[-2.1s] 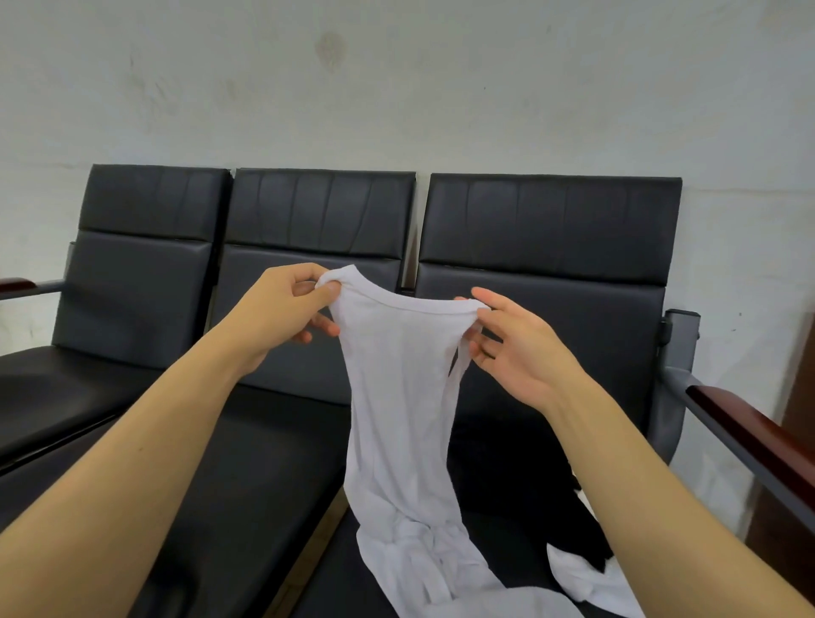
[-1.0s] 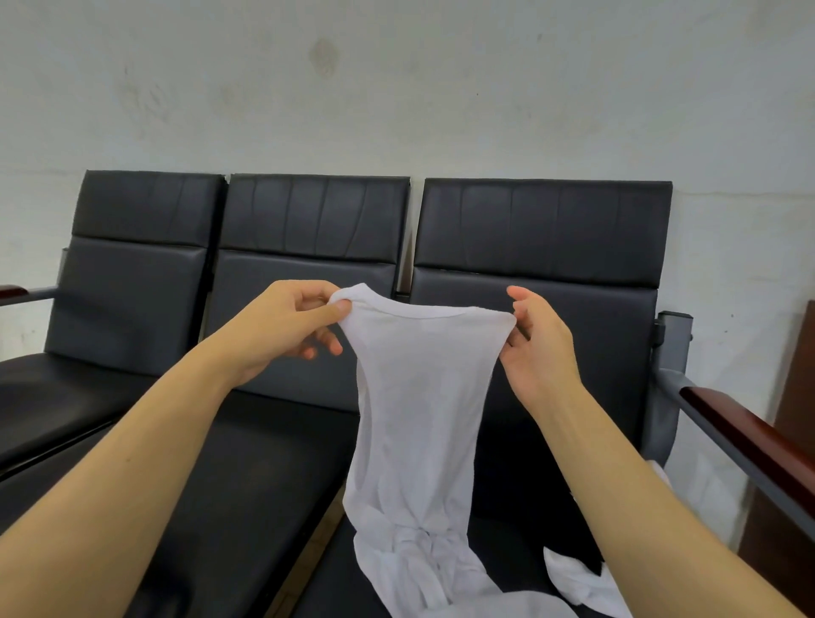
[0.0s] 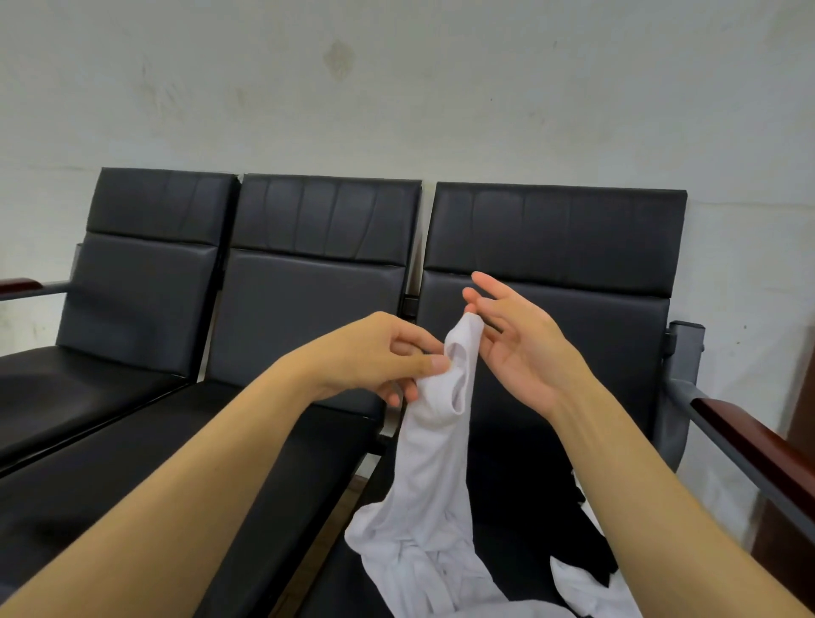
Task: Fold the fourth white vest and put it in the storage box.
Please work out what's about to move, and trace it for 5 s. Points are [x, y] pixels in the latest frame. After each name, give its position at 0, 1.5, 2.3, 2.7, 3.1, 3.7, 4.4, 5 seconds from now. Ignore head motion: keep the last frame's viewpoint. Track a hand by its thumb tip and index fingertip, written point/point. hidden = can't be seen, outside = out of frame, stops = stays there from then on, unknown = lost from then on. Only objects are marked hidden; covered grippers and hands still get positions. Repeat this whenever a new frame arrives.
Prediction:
white vest: [430, 491] [442, 303] [570, 55] [598, 22] [497, 250] [467, 421] [480, 441] [533, 457]
left hand: [446, 358]/[450, 357] outside unknown
right hand: [478, 300]/[473, 277] outside unknown

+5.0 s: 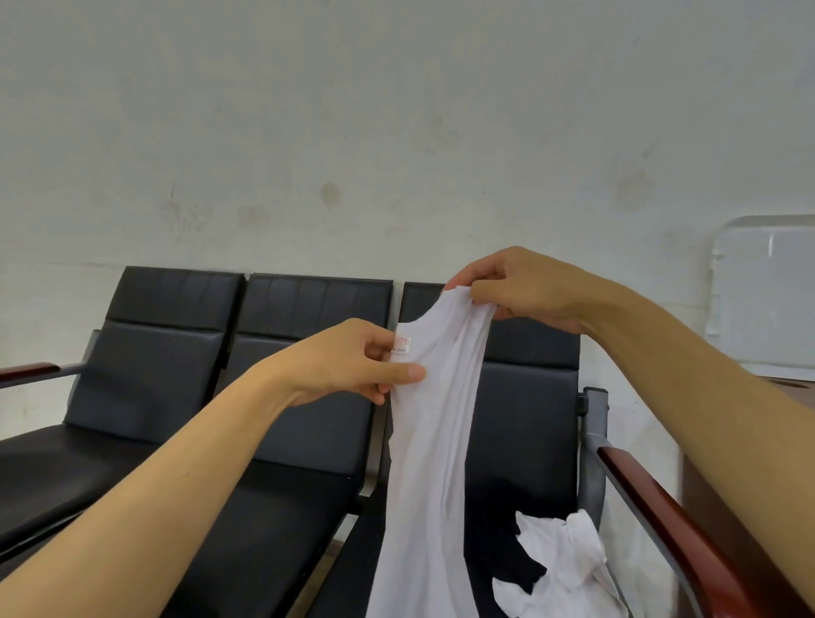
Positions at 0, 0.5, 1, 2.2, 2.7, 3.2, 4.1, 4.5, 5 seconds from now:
white vest: [429, 465] [445, 483] [418, 517] [378, 587] [363, 594] [348, 599] [331, 609] stops
left hand: [423, 372]/[422, 369] [433, 420]/[442, 413] [414, 436]/[411, 459] [375, 464]/[378, 473] [360, 454]/[364, 461] [332, 444]/[335, 448] [336, 444]/[340, 450] stops
right hand: [469, 291]/[443, 295] [476, 301]/[460, 303] [464, 345]/[451, 341] [427, 474]/[420, 479] [400, 596]/[394, 593] [412, 564]/[413, 571] [371, 611]/[368, 578] [365, 608]/[359, 565] [377, 607]/[384, 598]

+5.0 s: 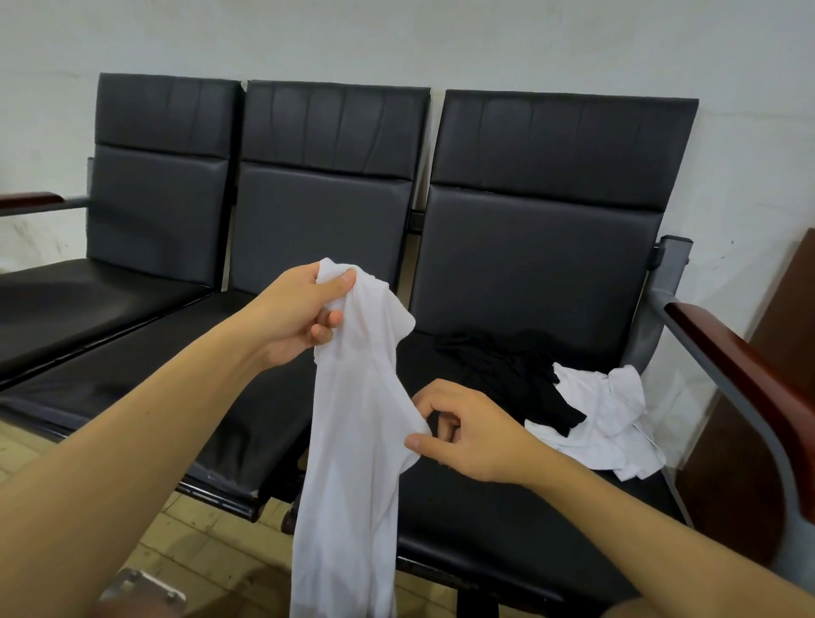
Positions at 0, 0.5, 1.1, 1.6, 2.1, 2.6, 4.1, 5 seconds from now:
white vest: [357, 440] [343, 436] [331, 285] [383, 199] [353, 312] [382, 395] [245, 153] [262, 425]
left hand: [354, 273]/[361, 285] [322, 259]/[328, 277] outside outside [323, 78]/[322, 164] [333, 282]/[330, 285] [169, 24]/[169, 27] [206, 464]/[209, 473]
right hand: [407, 439]/[414, 431] [410, 465]/[426, 468] [442, 200]/[455, 241] [510, 36]/[538, 80] [437, 206]/[420, 193] [452, 273]/[450, 247] [301, 28]/[311, 50] [329, 405]/[330, 409]

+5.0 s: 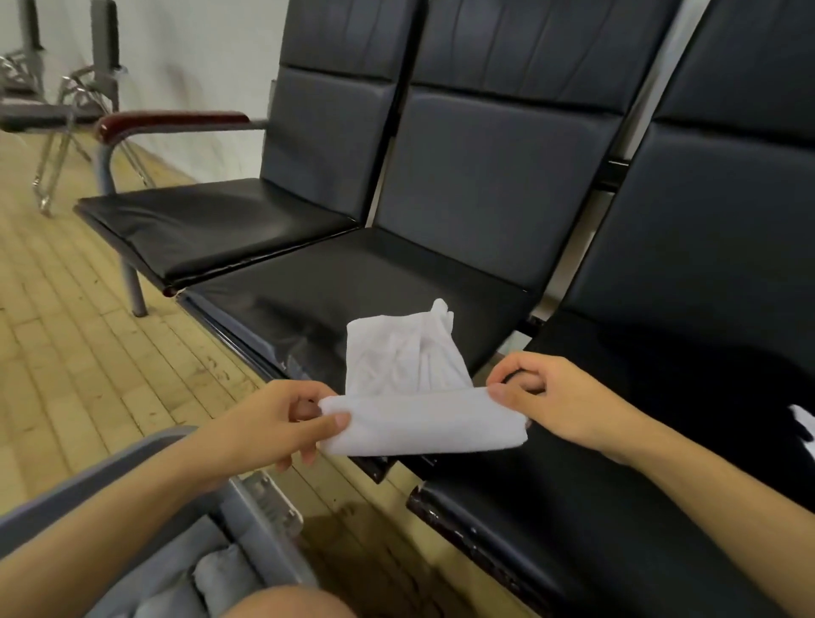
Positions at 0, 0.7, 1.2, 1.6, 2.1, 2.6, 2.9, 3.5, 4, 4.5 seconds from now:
white vest: [410, 389] [410, 402] [409, 396] [408, 384] [412, 384] [407, 386] [406, 388] [404, 380] [396, 380] [392, 381]
left hand: [350, 416]/[350, 424] [354, 473]/[361, 429] [359, 464]/[366, 427] [358, 433]/[362, 407] [356, 407]/[351, 395] [348, 404]/[353, 396] [364, 447]/[363, 397] [369, 435]/[368, 396] [342, 384]/[334, 421] [353, 397]/[352, 369]
right hand: [489, 387]/[486, 390] [485, 471]/[470, 444] [488, 440]/[470, 420] [484, 415]/[474, 408] [488, 397]/[489, 385] [475, 423]/[471, 397] [478, 421]/[466, 393] [482, 403]/[471, 391] [459, 345]/[461, 351] [455, 349]/[456, 351]

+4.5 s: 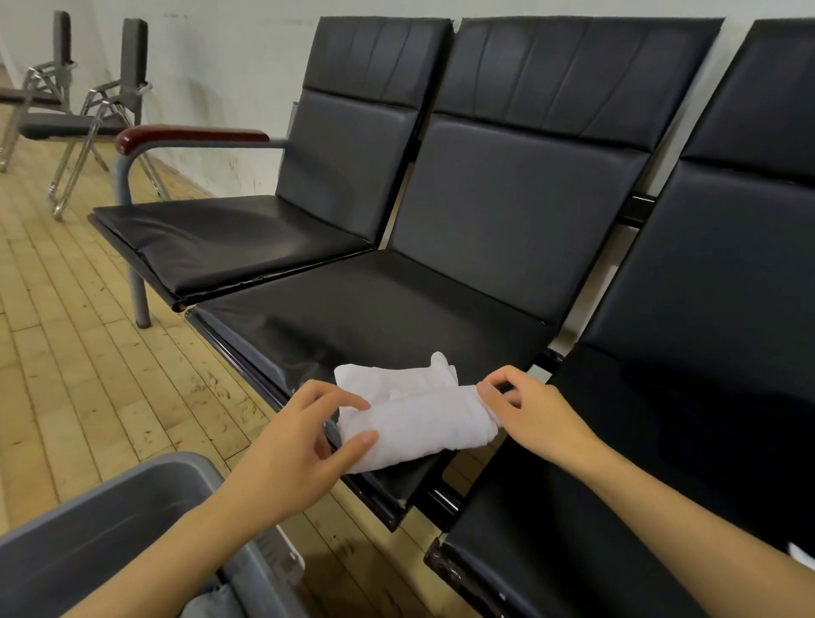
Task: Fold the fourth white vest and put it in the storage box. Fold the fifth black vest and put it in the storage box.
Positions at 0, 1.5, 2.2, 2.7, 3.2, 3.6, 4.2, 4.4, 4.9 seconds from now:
white vest: [413, 418] [412, 408] [259, 506] outside outside outside hidden hidden hidden
left hand: [374, 436]/[372, 404] [363, 377]/[362, 362] [217, 514]/[233, 479] outside outside outside [275, 458]/[272, 376] [490, 398]/[492, 319] [717, 421]/[735, 362]
right hand: [479, 385]/[479, 386] [468, 372]/[466, 358] [287, 541]/[238, 456] outside/[36, 605] outside outside [412, 452]/[383, 389] [651, 388]/[643, 319] outside

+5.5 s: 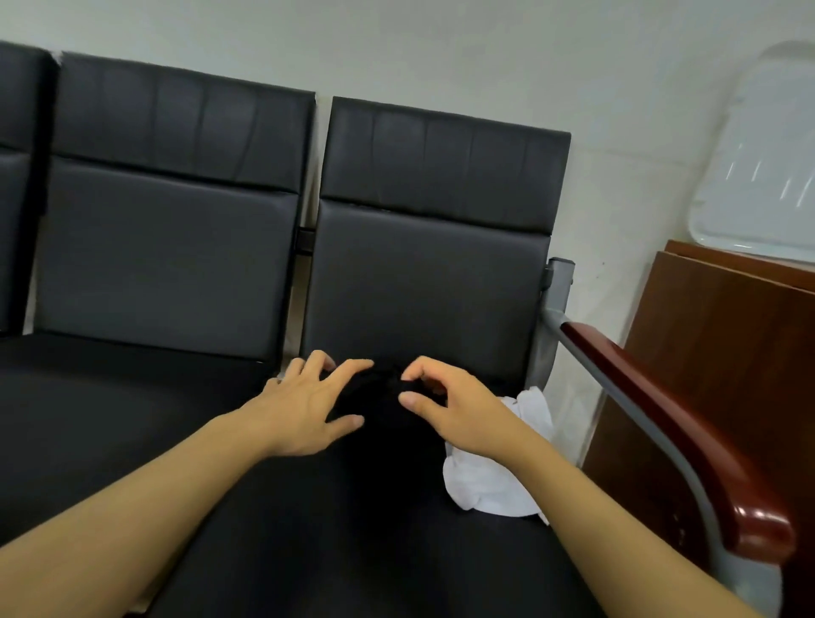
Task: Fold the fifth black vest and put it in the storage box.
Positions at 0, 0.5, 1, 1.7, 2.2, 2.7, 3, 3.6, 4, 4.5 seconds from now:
black vest: [392, 440] [376, 444] [337, 328] [326, 478] [322, 483] [307, 469] [307, 430] [306, 405] [314, 399] [331, 372]
left hand: [362, 417]/[372, 357] [358, 351]/[353, 351] [310, 170]/[286, 178] [241, 393]/[243, 388] [296, 396]/[300, 385] [312, 357]/[305, 352] [280, 288]/[286, 279] [356, 309]/[335, 292] [307, 349]/[296, 344] [211, 257]/[202, 268]
right hand: [401, 397]/[401, 392] [395, 388]/[410, 394] [386, 165]/[374, 174] [355, 354]/[360, 367] [366, 424]/[366, 410] [313, 349]/[323, 338] [325, 316]/[323, 303] [347, 251]/[341, 258] [381, 221]/[377, 230] [425, 221]/[433, 228]

